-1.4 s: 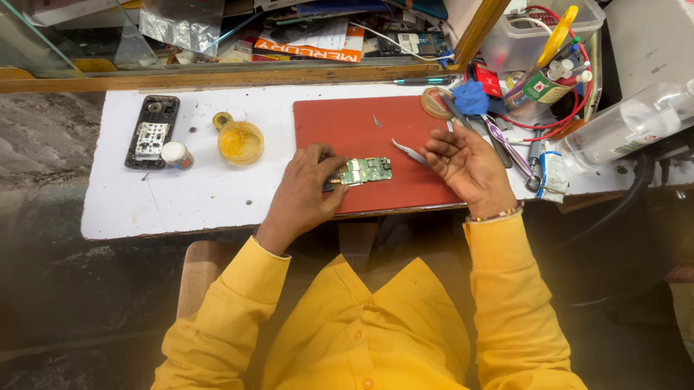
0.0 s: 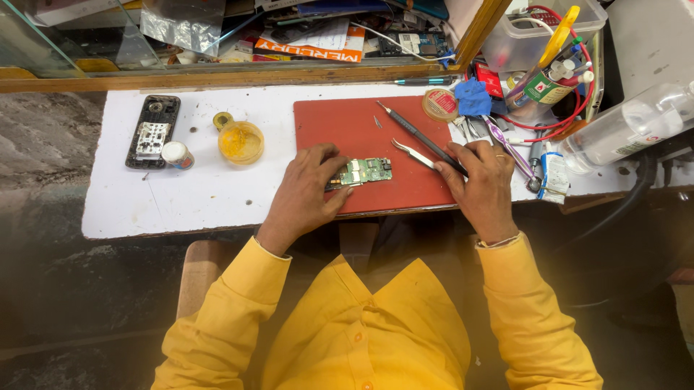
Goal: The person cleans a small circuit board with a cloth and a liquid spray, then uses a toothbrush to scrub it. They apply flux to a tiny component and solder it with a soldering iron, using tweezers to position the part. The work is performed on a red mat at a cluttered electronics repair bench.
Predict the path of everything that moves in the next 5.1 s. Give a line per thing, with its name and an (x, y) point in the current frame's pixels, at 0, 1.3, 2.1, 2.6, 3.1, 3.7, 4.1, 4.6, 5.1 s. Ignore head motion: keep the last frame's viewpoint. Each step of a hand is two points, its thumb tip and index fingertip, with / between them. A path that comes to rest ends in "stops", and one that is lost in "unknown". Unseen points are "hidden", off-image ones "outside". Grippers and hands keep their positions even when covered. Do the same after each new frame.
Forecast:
blue cloth: (472, 97) (414, 177) (382, 183) (414, 181) (396, 204) (385, 171) (381, 172) (385, 185) (420, 187)
left hand: (348, 191)/(345, 159) (346, 188)/(353, 169) (346, 189)/(351, 175) (348, 191)/(351, 171) (382, 206)/(376, 196) (357, 189)/(361, 177) (357, 189)/(360, 178) (357, 189)/(361, 177) (363, 191)/(362, 171)
right hand: (436, 167)/(450, 147) (409, 175)/(414, 165) (392, 188)/(384, 179) (425, 179)/(419, 167) (398, 205)/(394, 186) (384, 181)/(380, 167) (388, 187)/(378, 175) (389, 191)/(379, 178) (424, 182)/(430, 169)

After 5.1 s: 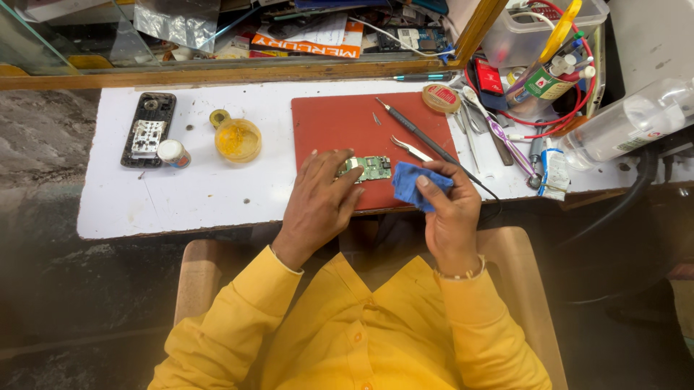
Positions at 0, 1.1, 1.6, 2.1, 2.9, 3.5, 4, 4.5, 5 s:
blue cloth: (418, 185) (319, 178) (318, 181) (323, 180) stops
clear plastic spray bottle: (631, 126) (629, 123) (614, 124) (537, 179) (389, 282) (394, 279) (390, 280) (387, 283) (387, 286)
left hand: (361, 190)/(359, 170) (345, 178)/(320, 140) (347, 184)/(334, 157) stops
right hand: (422, 180)/(428, 167) (674, 91)/outside (685, 87)/outside unknown

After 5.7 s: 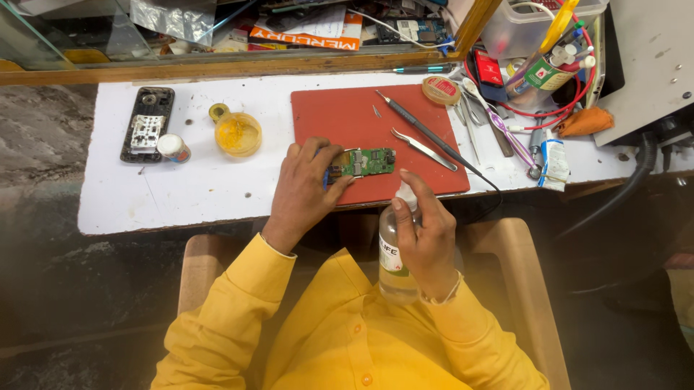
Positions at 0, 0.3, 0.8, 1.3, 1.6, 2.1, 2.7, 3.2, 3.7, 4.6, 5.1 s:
blue cloth: (325, 179) (326, 178) (326, 178) (325, 178) (326, 177) (325, 178) (327, 176) (322, 156) stops
clear plastic spray bottle: (396, 247) (396, 249) (394, 250) (394, 251) (483, 229) (645, 129) (633, 119) stops
purple and white toothbrush: (499, 122) (499, 122) (499, 122) (499, 122) (499, 122) (499, 122) (499, 122) (496, 116) (408, 204) (396, 207) (389, 200)
left hand: (349, 181)/(340, 152) (349, 181)/(341, 152) (349, 180)/(341, 152) (349, 180)/(341, 152) (348, 178)/(340, 151) (350, 178)/(340, 152) (351, 173)/(337, 143) (348, 174)/(346, 161) stops
right hand: (396, 199)/(403, 173) (394, 198)/(399, 174) (393, 195)/(399, 173) (397, 198)/(404, 174) (531, 188)/(555, 168) outside (678, 119)/(672, 107) (492, 123)/(501, 111) (422, 224)/(418, 204) (405, 229)/(395, 204) (396, 225)/(389, 200)

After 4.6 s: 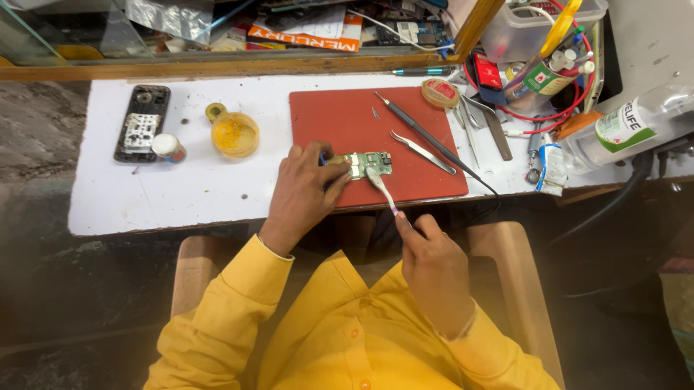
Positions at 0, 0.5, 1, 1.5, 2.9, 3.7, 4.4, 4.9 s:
blue cloth: (322, 159) (323, 160) (322, 160) (322, 161) (322, 161) (322, 169) (417, 198) (384, 175)
purple and white toothbrush: (397, 212) (391, 205) (397, 197) (395, 200) (391, 200) (497, 125) stops
left hand: (347, 180)/(348, 169) (349, 179)/(349, 168) (350, 178)/(350, 168) (348, 178)/(349, 167) (347, 180)/(348, 168) (333, 167)/(331, 138) (363, 189)/(359, 177) (358, 187)/(361, 175)
right hand: (405, 234)/(396, 209) (396, 230)/(389, 204) (404, 223)/(398, 198) (400, 225)/(395, 201) (401, 225)/(393, 202) (497, 131)/(505, 115) (410, 193)/(407, 180) (381, 181)/(378, 165)

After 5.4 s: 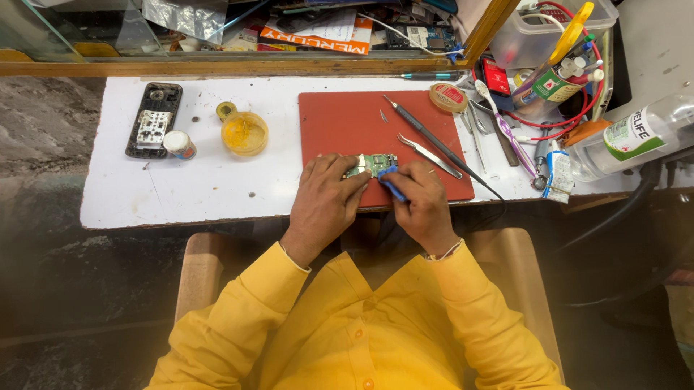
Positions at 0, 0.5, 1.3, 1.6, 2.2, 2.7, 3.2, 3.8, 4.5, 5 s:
small green circuit board: (367, 166) (367, 165) (366, 166) (367, 166) (367, 165) (367, 166) (366, 166) (367, 168) (347, 135) (340, 116)
blue cloth: (391, 182) (389, 181) (388, 177) (392, 183) (391, 182) (389, 178) (389, 179) (419, 183) stops
left hand: (364, 187)/(367, 175) (364, 187)/(366, 175) (364, 186)/(367, 175) (363, 187)/(366, 175) (364, 186)/(366, 175) (364, 187)/(367, 176) (363, 187)/(366, 175) (362, 190)/(360, 162) (337, 152)/(339, 119) (332, 132)/(333, 100)
right hand: (395, 185)/(386, 171) (389, 186)/(384, 171) (387, 184)/(383, 169) (388, 185)/(386, 171) (385, 186)/(384, 172) (385, 182)/(383, 169) (386, 184)/(382, 170) (414, 176)/(409, 171) (417, 174)/(412, 168) (424, 178)/(416, 173)

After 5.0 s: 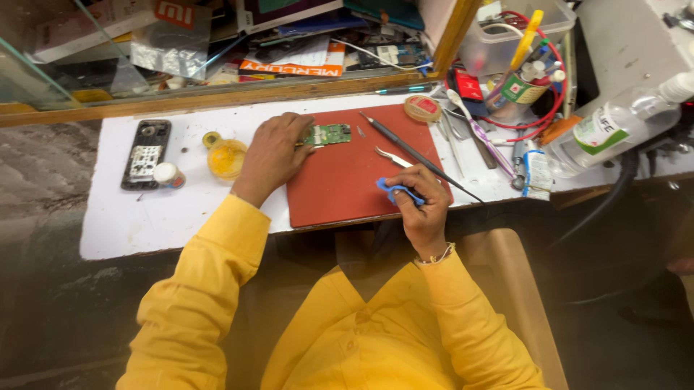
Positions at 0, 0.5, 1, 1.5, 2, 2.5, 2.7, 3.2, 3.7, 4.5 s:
blue cloth: (397, 192) (614, 208) (572, 204) (586, 212) (392, 216) (368, 204) (370, 207) (382, 202) (373, 204) (366, 193)
left hand: (313, 151)/(311, 121) (317, 200)/(314, 179) (315, 201)/(311, 181) (315, 200)/(310, 181) (315, 201)/(309, 184) (314, 203)/(308, 186) (313, 202)/(307, 186) (323, 207)/(319, 192) (341, 210)/(338, 193) (338, 206)/(334, 192)
right hand: (400, 188)/(392, 183) (596, 193)/(586, 185) (559, 189)/(557, 174) (567, 190)/(568, 186) (381, 197)/(380, 191) (353, 195)/(353, 189) (353, 198)/(353, 190) (364, 196)/(361, 183) (355, 196)/(355, 189) (354, 185)/(364, 189)

